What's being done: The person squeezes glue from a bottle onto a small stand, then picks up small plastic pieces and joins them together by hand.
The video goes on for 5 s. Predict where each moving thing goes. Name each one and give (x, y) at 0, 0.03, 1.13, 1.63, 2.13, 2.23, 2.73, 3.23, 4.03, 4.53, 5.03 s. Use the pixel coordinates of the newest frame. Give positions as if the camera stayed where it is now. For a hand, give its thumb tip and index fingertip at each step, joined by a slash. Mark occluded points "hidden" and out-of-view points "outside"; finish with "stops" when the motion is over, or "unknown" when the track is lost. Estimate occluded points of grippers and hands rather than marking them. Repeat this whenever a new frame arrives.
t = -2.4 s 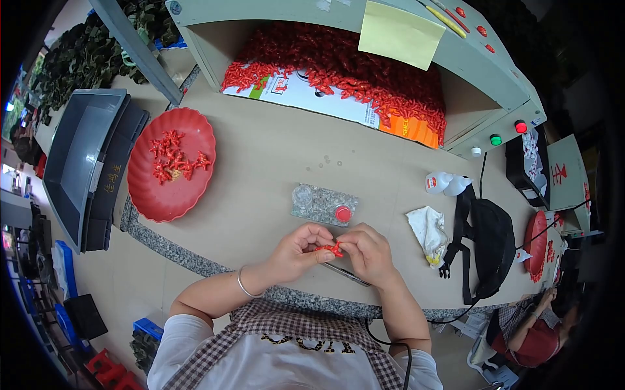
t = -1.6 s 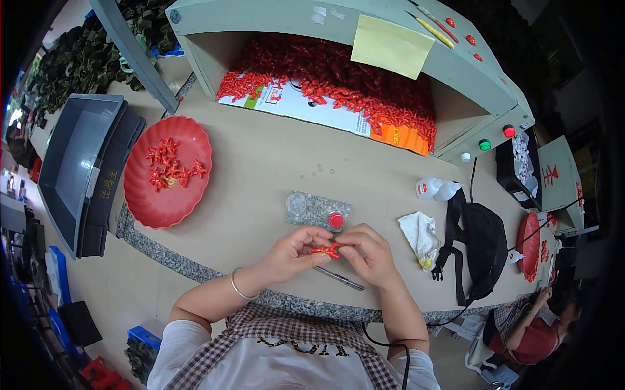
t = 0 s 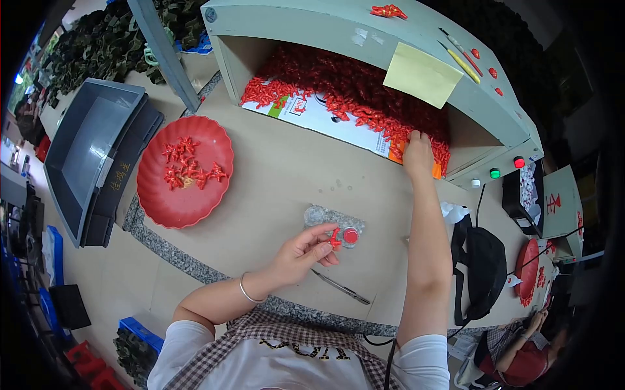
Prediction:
red plastic toy figure: (334, 240) (334, 240) (330, 254) (329, 257) (330, 260) (330, 260) (334, 255) stops
small red plastic limb piece: hidden hidden (380, 230) (345, 261) (344, 269) (347, 266) (371, 251) (357, 241) (356, 241) (356, 242) (367, 251)
left hand: (327, 248)/(336, 227) (328, 248)/(337, 228) (335, 261)/(340, 249) (338, 261)/(342, 262) (338, 260)/(341, 269) (338, 260)/(342, 267) (334, 258)/(345, 244) (331, 254)/(340, 239) stops
right hand: (410, 142)/(412, 140) (410, 142)/(412, 140) (386, 228)/(385, 219) (350, 262)/(355, 252) (341, 271)/(345, 262) (343, 268)/(348, 261) (372, 255)/(375, 247) (363, 249)/(365, 241) (362, 248)/(362, 239) (361, 249)/(363, 241) (368, 255)/(368, 249)

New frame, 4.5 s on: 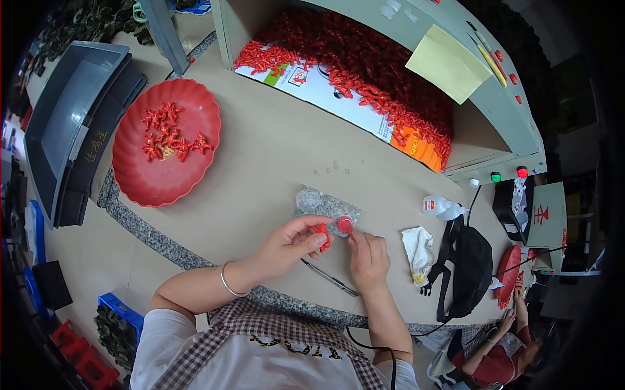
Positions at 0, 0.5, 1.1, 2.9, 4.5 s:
red plastic toy figure: (321, 237) (324, 240) (332, 245) hidden hidden
small red plastic limb piece: (349, 230) (361, 242) (341, 253) hidden hidden
right hand: (352, 238)/(357, 230) (362, 247)/(362, 240) (337, 253)/(346, 248) unknown

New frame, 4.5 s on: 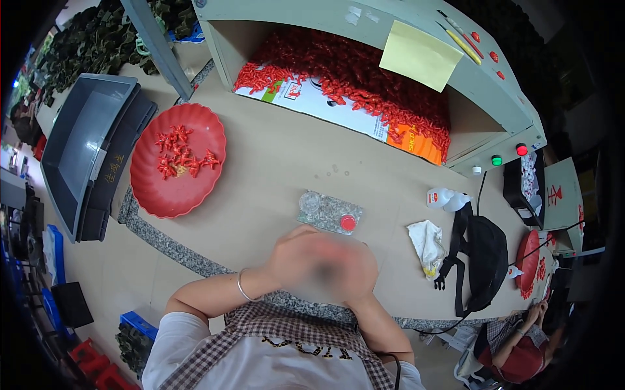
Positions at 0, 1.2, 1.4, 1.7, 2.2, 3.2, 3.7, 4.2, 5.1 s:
red plastic toy figure: hidden (333, 247) (334, 245) (336, 238) (337, 238) (267, 187) (192, 133) stops
left hand: (328, 252)/(330, 244) (324, 240)/(340, 229) (326, 242)/(343, 235) (330, 247)/(341, 233) (333, 248)/(338, 237) (261, 196)/(268, 180) (310, 128)/(310, 115) (339, 108)/(336, 98) (297, 212)/(308, 193)
right hand: (334, 254)/(340, 248) (330, 257)/(341, 248) (332, 255)/(341, 247) (339, 252)/(345, 241) (341, 247)/(341, 242) (345, 248)/(347, 241) (344, 247)/(344, 240) (348, 244)/(347, 238) (410, 193)/(413, 185)

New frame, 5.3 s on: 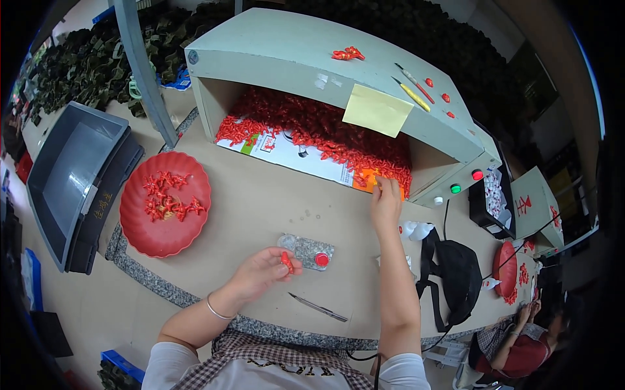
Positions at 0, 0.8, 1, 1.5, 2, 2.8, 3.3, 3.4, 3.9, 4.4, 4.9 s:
red plastic toy body: (287, 262) (301, 283) (304, 285) (301, 289) (304, 284) (306, 288) (307, 287) (306, 286) (304, 281) stops
small red plastic limb piece: hidden (334, 266) (314, 281) (312, 286) (341, 268) (328, 265) (329, 265) (328, 265) (329, 266) (325, 276) (313, 282)
left hand: (285, 266)/(292, 253) (301, 282)/(310, 276) (305, 284)/(313, 281) (305, 285)/(309, 288) (306, 288)/(314, 284) (307, 294)/(319, 284) (308, 292)/(319, 283) (307, 291)/(319, 283) (302, 282)/(314, 268) (299, 277)/(307, 266) (302, 281)/(308, 271)
right hand: (378, 187)/(379, 179) (334, 270)/(338, 263) (318, 285)/(321, 279) (314, 289)/(316, 279) (340, 273)/(344, 269) (332, 270)/(335, 265) (331, 271)/(334, 265) (332, 271)/(334, 264) (333, 273)/(336, 266) (325, 279)/(329, 276) (313, 283)/(317, 280)

